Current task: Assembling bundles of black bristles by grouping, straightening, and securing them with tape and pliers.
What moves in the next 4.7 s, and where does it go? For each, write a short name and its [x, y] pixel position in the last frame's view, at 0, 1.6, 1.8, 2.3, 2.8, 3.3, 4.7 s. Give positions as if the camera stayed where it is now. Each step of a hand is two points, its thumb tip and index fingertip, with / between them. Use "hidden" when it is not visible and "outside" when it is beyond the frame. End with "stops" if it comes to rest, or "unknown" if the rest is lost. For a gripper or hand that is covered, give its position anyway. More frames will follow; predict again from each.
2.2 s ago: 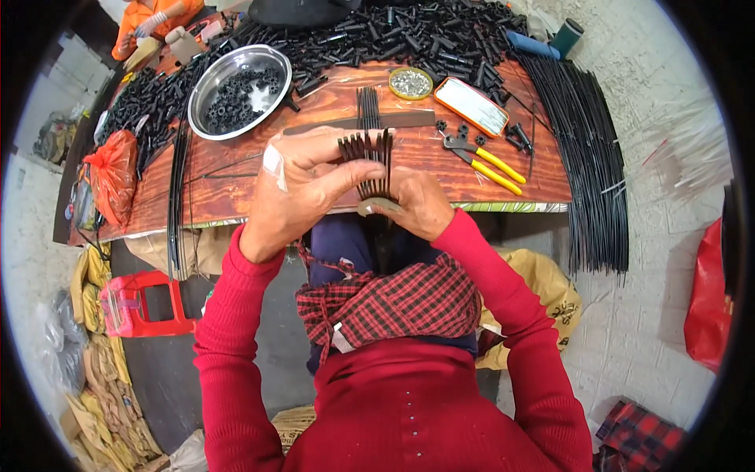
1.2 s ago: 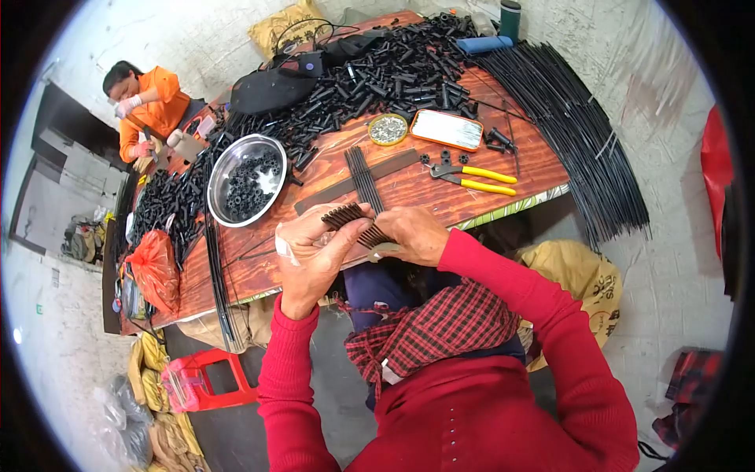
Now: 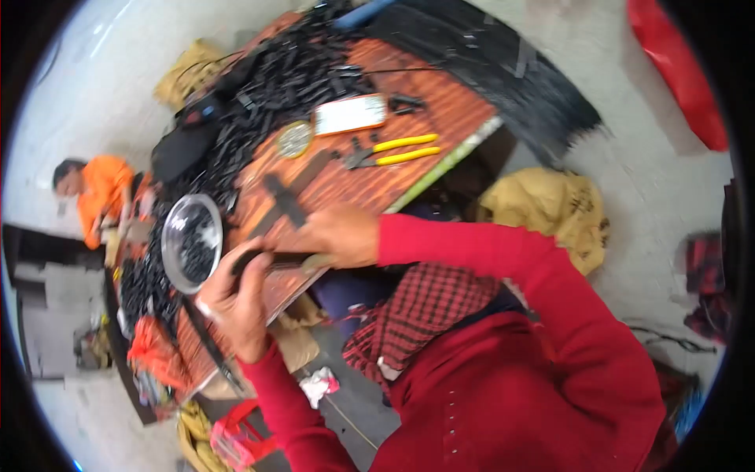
bundle of black ribs: [287, 257] [307, 254] [309, 248] [312, 250] [315, 253] [302, 245] [304, 251]
thin silver wire: hidden hidden hidden hidden hidden [327, 116] [296, 228]
left hand: [263, 254]/[260, 239] [279, 254]/[274, 239] [287, 245]/[281, 229] [289, 252]/[282, 231] [289, 253]/[283, 232] [287, 236]/[281, 215] [306, 240]/[297, 217]
right hand: [312, 266]/[305, 246] [352, 118]/[349, 115] [358, 111]/[358, 108] [358, 110]/[359, 108] [354, 108]/[355, 107] [342, 109]/[336, 105] [335, 202]/[293, 210]

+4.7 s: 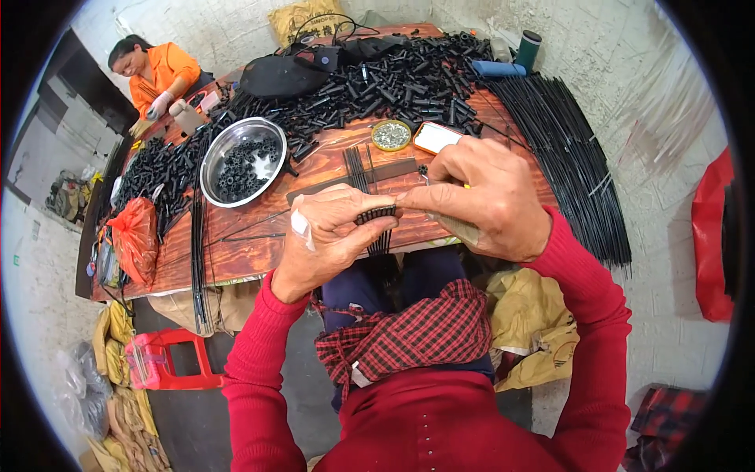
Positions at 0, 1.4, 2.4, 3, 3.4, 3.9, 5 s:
bundle of black ribs: [379, 231] [373, 225] [359, 204] [355, 191] [354, 177] [354, 172] [360, 168]
thin silver wire: [399, 208] [396, 207] [356, 214] [348, 235] [331, 242] [333, 247] [334, 220]
left hand: [386, 223]/[392, 199] [390, 236]/[396, 200] [395, 236]/[404, 230] [400, 261]/[409, 216] [379, 268]/[386, 225] [385, 238]/[384, 199] [376, 258]/[378, 224]
right hand: [439, 207]/[411, 192] [425, 201]/[406, 191] [388, 230]/[367, 201] [378, 242]/[354, 221] [359, 255]/[336, 233] [351, 257]/[343, 236] [348, 250]/[336, 208]

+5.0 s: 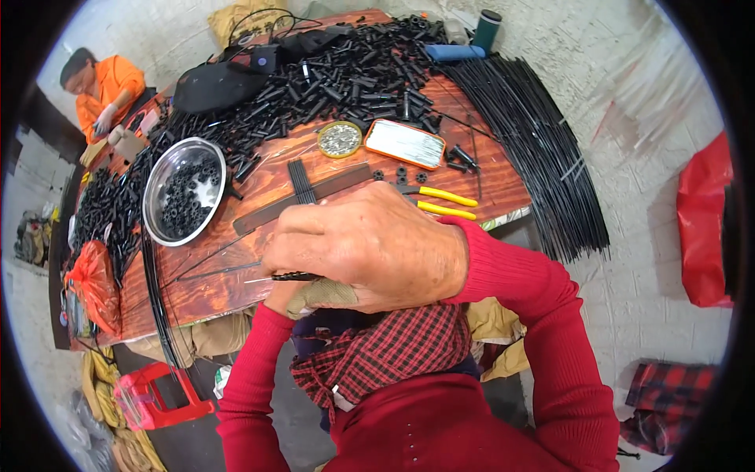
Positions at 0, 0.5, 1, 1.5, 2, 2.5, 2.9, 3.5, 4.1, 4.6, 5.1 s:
bundle of black ribs: [306, 192] [270, 264] [327, 270] [320, 279] [332, 277] [326, 282] stops
thin silver wire: [281, 277] [277, 282] [250, 298] [251, 345] [295, 343] [293, 361] [288, 395] [277, 387] [291, 402] [292, 395] [305, 402]
thin silver wire: hidden hidden hidden hidden [411, 128] [287, 148] [297, 159] stops
left hand: [338, 281]/[336, 244] [328, 278]/[327, 261] [347, 278]/[334, 214] [340, 285]/[322, 220] [344, 283]/[330, 219] [347, 284]/[323, 220] stops
right hand: [303, 309]/[280, 264] [333, 281]/[341, 253] [395, 144]/[397, 137] [399, 145]/[401, 144] [420, 128]/[418, 124] [317, 146]/[313, 136] [325, 161]/[306, 154] [326, 157]/[307, 155] [326, 158]/[309, 156] [310, 159]/[303, 153] [315, 155]/[306, 146]

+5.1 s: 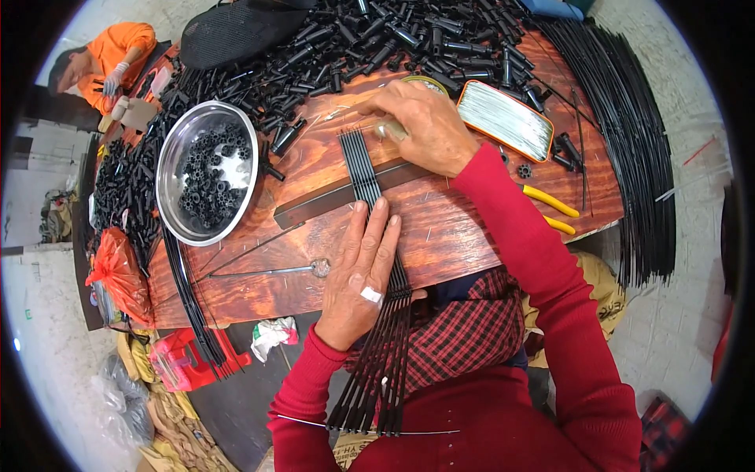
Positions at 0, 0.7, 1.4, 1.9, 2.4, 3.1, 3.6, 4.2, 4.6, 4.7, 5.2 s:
bundle of black ribs: [398, 290] [393, 305] [394, 373] [395, 373] [405, 372] [415, 327] [413, 328] [411, 330] [414, 330] [412, 331] hidden
thin silver wire: [367, 432] [349, 345] [376, 410] [381, 422] [390, 451] outside outside outside outside hidden hidden
thin silver wire: [357, 129] hidden hidden hidden hidden hidden hidden [384, 172] [387, 169] [380, 172] hidden
thin silver wire: hidden hidden hidden hidden hidden hidden hidden hidden [484, 82] [451, 93] [367, 162]
left hand: [416, 288]/[391, 217] [408, 268]/[396, 212] [412, 297]/[419, 254] [412, 302]/[417, 257] [412, 303]/[419, 258] [436, 321]/[417, 260] unknown
right hand: [384, 120]/[372, 108] [404, 330]/[365, 310] [409, 361]/[390, 364] [407, 374]/[393, 366] [417, 366]/[401, 362] [490, 114]/[487, 106] [489, 104]/[490, 100] [506, 89]/[500, 86] [499, 82]/[493, 73] [467, 93]/[460, 80] [390, 158]/[376, 151]

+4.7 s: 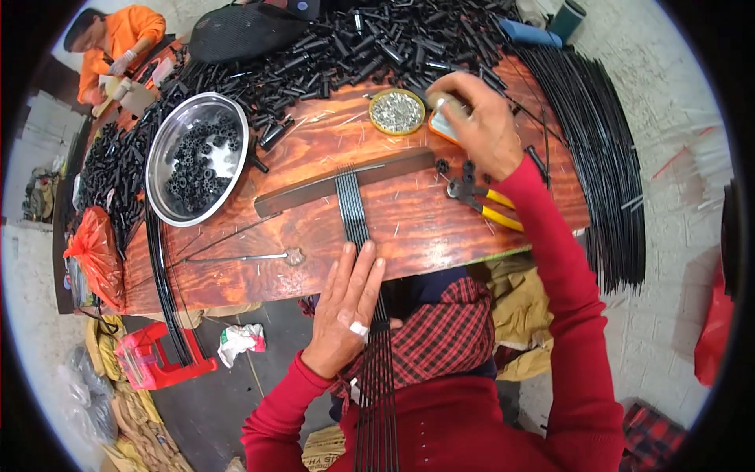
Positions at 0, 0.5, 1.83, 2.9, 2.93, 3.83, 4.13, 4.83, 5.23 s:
thin silver wire: [429, 103] [348, 159] [338, 162] [336, 162] [335, 161] [329, 165] [331, 163] stops
right hand: [444, 103]/[439, 92] [369, 158]/[357, 150] [355, 156]/[349, 150] [352, 156]/[341, 149] [353, 157]/[342, 149] [347, 158]/[333, 152] [346, 156]/[335, 149] [362, 158]/[351, 151] [363, 154]/[351, 143]

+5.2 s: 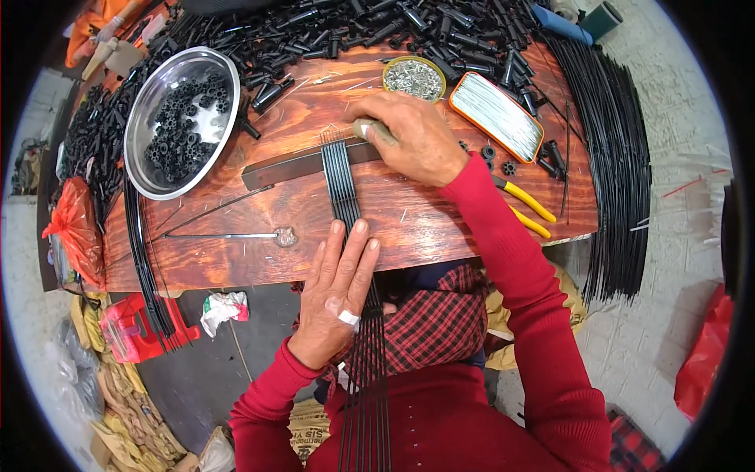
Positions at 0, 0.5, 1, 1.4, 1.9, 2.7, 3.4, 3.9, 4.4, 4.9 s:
bundle of black ribs: [372, 309] [372, 309] [372, 309] [372, 310] [373, 310] [372, 309] [374, 305] [366, 357] [370, 285] [371, 261]
thin silver wire: hidden hidden hidden hidden hidden hidden [372, 466] [359, 433] [351, 340] [375, 300]
right hand: [369, 126]/[356, 112] [363, 129]/[350, 116] [373, 126]/[359, 116] [368, 128]/[354, 116] [369, 122]/[360, 109] [369, 132]/[370, 122] [385, 185]/[374, 168] [387, 354]/[347, 352] [374, 344]/[361, 336] [381, 346]/[374, 335]

